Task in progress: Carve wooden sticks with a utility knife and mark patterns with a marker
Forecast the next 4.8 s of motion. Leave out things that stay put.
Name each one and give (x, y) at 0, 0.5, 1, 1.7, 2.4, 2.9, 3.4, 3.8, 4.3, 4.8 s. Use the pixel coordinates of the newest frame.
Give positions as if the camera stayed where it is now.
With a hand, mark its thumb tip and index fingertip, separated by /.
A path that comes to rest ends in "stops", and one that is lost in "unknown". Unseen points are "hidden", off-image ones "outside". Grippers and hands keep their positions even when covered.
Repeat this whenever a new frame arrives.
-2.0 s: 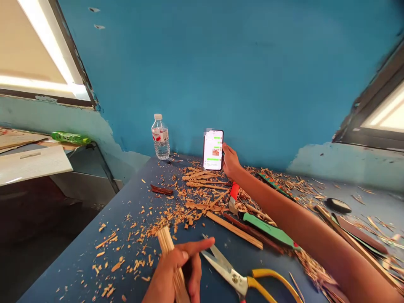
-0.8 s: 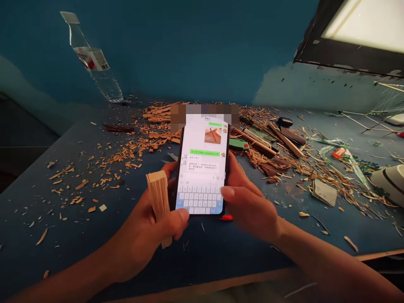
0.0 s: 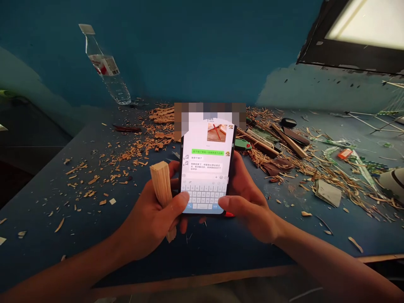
flat wooden stick: (165, 199) (163, 199) (163, 199) (164, 199) (166, 199) (165, 196) (168, 191) (170, 191) (167, 191) (167, 188)
left hand: (195, 195)/(188, 164) (191, 182)/(193, 167) (194, 191)/(197, 171) (194, 192)/(199, 177) (192, 194)/(196, 177) (193, 191)/(193, 186) (194, 196)/(195, 185) (198, 209)/(195, 182) (188, 188)/(193, 191) (184, 185)/(191, 184)
right hand: (217, 199)/(214, 151) (219, 187)/(215, 153) (218, 190)/(214, 153) (208, 204)/(211, 153) (217, 187)/(211, 154) (211, 207)/(207, 155) (214, 204)/(210, 151) (213, 210)/(212, 149) (218, 187)/(210, 152) (216, 175)/(208, 144)

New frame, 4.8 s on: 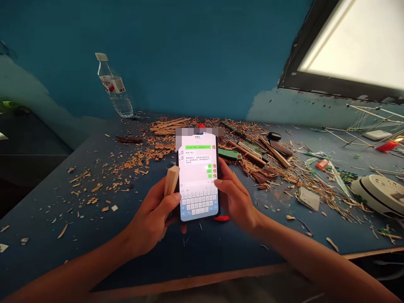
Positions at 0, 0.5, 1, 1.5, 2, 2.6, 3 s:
smartphone: (198, 177) (191, 175) (190, 175) (197, 182) stops
flat wooden stick: (170, 192) (165, 191) (161, 194) (165, 198) stops
left hand: (185, 190)/(190, 189) (183, 187)/(189, 182) (180, 192)/(181, 198) (182, 201)/(185, 209) stops
right hand: (210, 181)/(204, 156) (200, 159)/(206, 119) (213, 202)/(223, 149) (200, 228)/(221, 159) (197, 239)/(220, 161) (205, 222)/(221, 160) (204, 230)/(222, 160)

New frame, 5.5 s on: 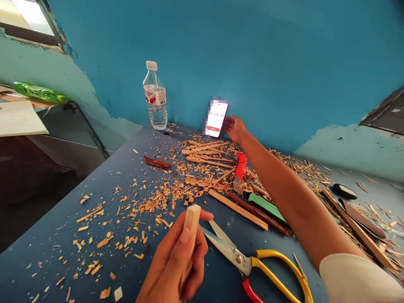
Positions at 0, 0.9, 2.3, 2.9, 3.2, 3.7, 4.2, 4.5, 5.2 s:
flat wooden stick: (189, 240) outside outside outside (224, 250) outside hidden hidden hidden
green utility knife: (265, 205) (265, 205) (265, 205) (265, 205) (265, 205) (262, 195) (284, 189) (352, 229) (341, 168)
left hand: (191, 223)/(203, 223) (261, 302)/(248, 272) outside outside (231, 267)/(229, 258) outside unknown
right hand: (221, 114)/(219, 116) outside/(273, 270) outside outside (289, 284)/(280, 258) (271, 211)/(273, 201) (286, 204)/(288, 193) (321, 235)/(319, 239) (334, 185)/(337, 179)

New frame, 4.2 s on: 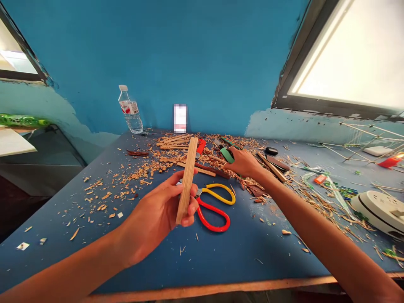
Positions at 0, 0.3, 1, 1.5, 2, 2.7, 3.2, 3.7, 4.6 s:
flat wooden stick: (187, 181) (190, 183) (197, 189) (179, 173) (176, 204) (195, 221) (193, 186) hidden hidden
green utility knife: (227, 155) (243, 156) (240, 130) (206, 179) (226, 140) (228, 169) (213, 196) (230, 149) (245, 153)
left hand: (188, 185)/(194, 179) (197, 189)/(198, 182) (213, 217)/(201, 195) (184, 191)/(175, 188) (189, 217)/(182, 201) (201, 220)/(204, 241) (223, 202)/(203, 212) unknown
right hand: (225, 161)/(227, 156) (221, 159)/(225, 164) (230, 138)/(235, 136) (203, 186)/(208, 180) (212, 144)/(215, 149) (213, 175)/(209, 173) (212, 202)/(213, 195) (222, 155)/(227, 156) (242, 158)/(246, 155)

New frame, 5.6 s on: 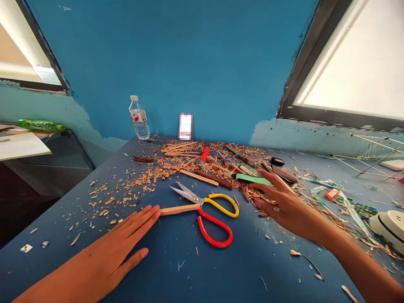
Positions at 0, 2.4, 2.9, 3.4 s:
flat wooden stick: (177, 210) (176, 218) stops

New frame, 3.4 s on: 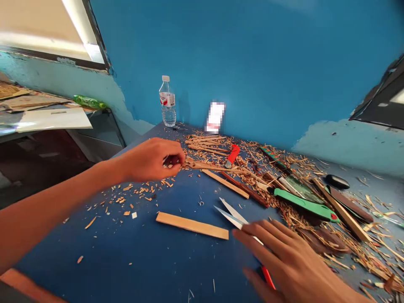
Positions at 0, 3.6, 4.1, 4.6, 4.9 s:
flat wooden stick: (193, 226) (220, 287) (213, 268) (208, 253) (212, 290)
carved wooden hairpin template: (205, 166) (213, 268) (210, 258) (207, 250) (213, 291)
white marker: (289, 187) (289, 187) (289, 187) (289, 185) (310, 136)
left hand: (179, 165)/(180, 167) (188, 290)/(216, 252) unknown

